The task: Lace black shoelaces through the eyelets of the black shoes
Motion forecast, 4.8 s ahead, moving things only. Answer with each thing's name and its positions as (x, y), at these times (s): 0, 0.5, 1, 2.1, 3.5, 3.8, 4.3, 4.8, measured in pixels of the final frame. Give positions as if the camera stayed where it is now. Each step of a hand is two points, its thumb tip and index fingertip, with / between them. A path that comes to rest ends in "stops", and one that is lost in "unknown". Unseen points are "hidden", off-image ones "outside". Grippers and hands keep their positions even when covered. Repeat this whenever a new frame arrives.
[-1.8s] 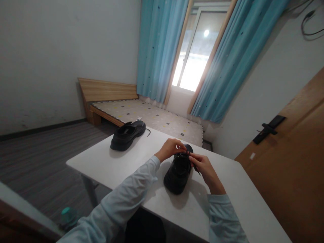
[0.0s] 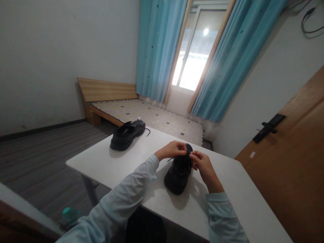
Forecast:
black shoe: (179, 171) (179, 171) (179, 171) (179, 171) (179, 171) (179, 171) (183, 163) (185, 165)
left hand: (185, 153)/(186, 154) (182, 152)/(181, 154) (185, 154)/(180, 155) (184, 155)/(177, 155) (179, 142)/(175, 147) (177, 145)/(175, 147) (176, 149)/(174, 150) (175, 150)/(174, 151)
right hand: (189, 155)/(190, 156) (192, 157)/(193, 160) (191, 156)/(193, 161) (193, 159)/(196, 165) (197, 149)/(198, 152) (185, 154)/(185, 153) (175, 173)/(173, 165) (184, 180)/(185, 174)

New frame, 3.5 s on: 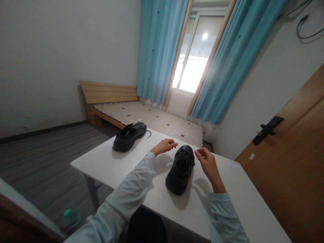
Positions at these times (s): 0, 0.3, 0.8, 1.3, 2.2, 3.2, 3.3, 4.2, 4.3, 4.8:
black shoe: (180, 171) (180, 171) (182, 164) (184, 166) (241, 168) (241, 176) (252, 184) stops
left hand: (178, 144)/(175, 149) (177, 146)/(175, 149) (175, 150)/(174, 151) (174, 152)/(174, 152) (173, 153)/(173, 153) (173, 153)/(173, 154) (173, 153)/(173, 154) (172, 153)/(172, 153) (172, 152)/(172, 152) (147, 140)/(147, 136)
right hand: (195, 151)/(196, 154) (183, 155)/(184, 154) (174, 173)/(172, 166) (183, 180)/(183, 175) (244, 173)/(247, 168) (238, 165)/(237, 157) (223, 154)/(223, 148) (182, 166)/(179, 166) (182, 166)/(179, 165) (183, 166)/(179, 162)

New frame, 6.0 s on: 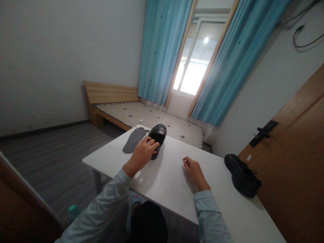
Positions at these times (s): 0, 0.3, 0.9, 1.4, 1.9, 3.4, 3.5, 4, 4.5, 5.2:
black shoe: (156, 138) (175, 152) (181, 159) (181, 160) (180, 166) (181, 166) (181, 166) (183, 167) (186, 170) (186, 170)
gray insole: (133, 140) (133, 140) (133, 140) (133, 140) (133, 140) (169, 146) (174, 151) (170, 157) (167, 161) (168, 162)
left hand: (156, 151)/(158, 147) (174, 168)/(176, 164) (185, 174)/(186, 170) (185, 180)/(186, 172) (169, 163)/(172, 158) (161, 163)/(164, 161) (163, 168)/(167, 165) (169, 177)/(174, 175) (168, 182)/(173, 181) (160, 141)/(161, 139)
right hand: (185, 163)/(182, 161) (188, 159)/(186, 159) (194, 154)/(191, 152) (190, 161)/(188, 153) (191, 160)/(189, 154) (191, 159)/(189, 154) (192, 159)/(190, 154) (195, 160)/(195, 159) (200, 160)/(199, 160) (199, 159)/(197, 160)

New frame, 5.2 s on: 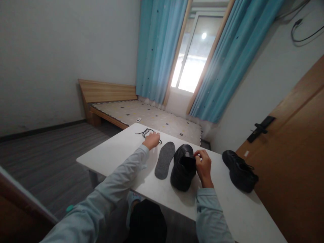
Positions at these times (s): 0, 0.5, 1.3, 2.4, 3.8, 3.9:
black shoe: (183, 167) (183, 167) (183, 167) (184, 166) (192, 163) (194, 163)
gray insole: (165, 160) (165, 160) (165, 160) (165, 166) (173, 189) (174, 188)
black shoelace: (148, 133) (151, 134) (159, 137) (161, 140) stops
left hand: (158, 139)/(158, 137) (157, 143)/(156, 139) (164, 142)/(164, 141) (169, 144)/(171, 144) (184, 153)/(190, 151) (185, 156)/(190, 158)
right hand: (197, 156)/(194, 157) (196, 156)/(193, 156) (196, 155)/(193, 156) (193, 155)/(191, 154) (190, 159)/(188, 154) (190, 159)/(189, 155)

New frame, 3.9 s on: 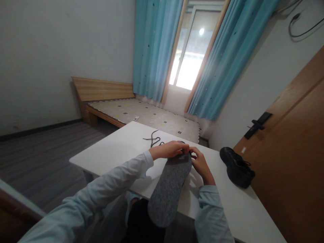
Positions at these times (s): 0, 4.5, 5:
black shoe: (190, 161) (176, 170) (176, 170)
left hand: (181, 153)/(186, 155) (190, 157)/(193, 154) unknown

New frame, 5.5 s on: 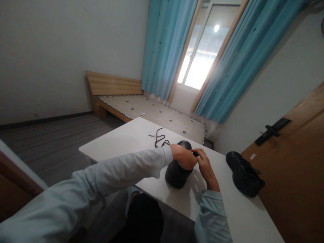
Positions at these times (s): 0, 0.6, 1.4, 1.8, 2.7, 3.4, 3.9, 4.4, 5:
black shoe: (179, 170) (179, 166) (181, 163) (182, 162) (179, 163) stops
left hand: (197, 161)/(195, 164) (188, 184)/(182, 171) (181, 131)/(180, 133) (156, 132)/(159, 132) (166, 129)/(167, 128) (175, 139)/(176, 137) (174, 141)/(176, 142) (176, 142)/(177, 143) (178, 143)/(178, 143)
right hand: (196, 158)/(190, 152) (196, 157)/(190, 151) (197, 156)/(190, 150) (197, 155)/(190, 150) (193, 153)/(185, 150) (182, 142)/(184, 143) (182, 146)/(182, 144) stops

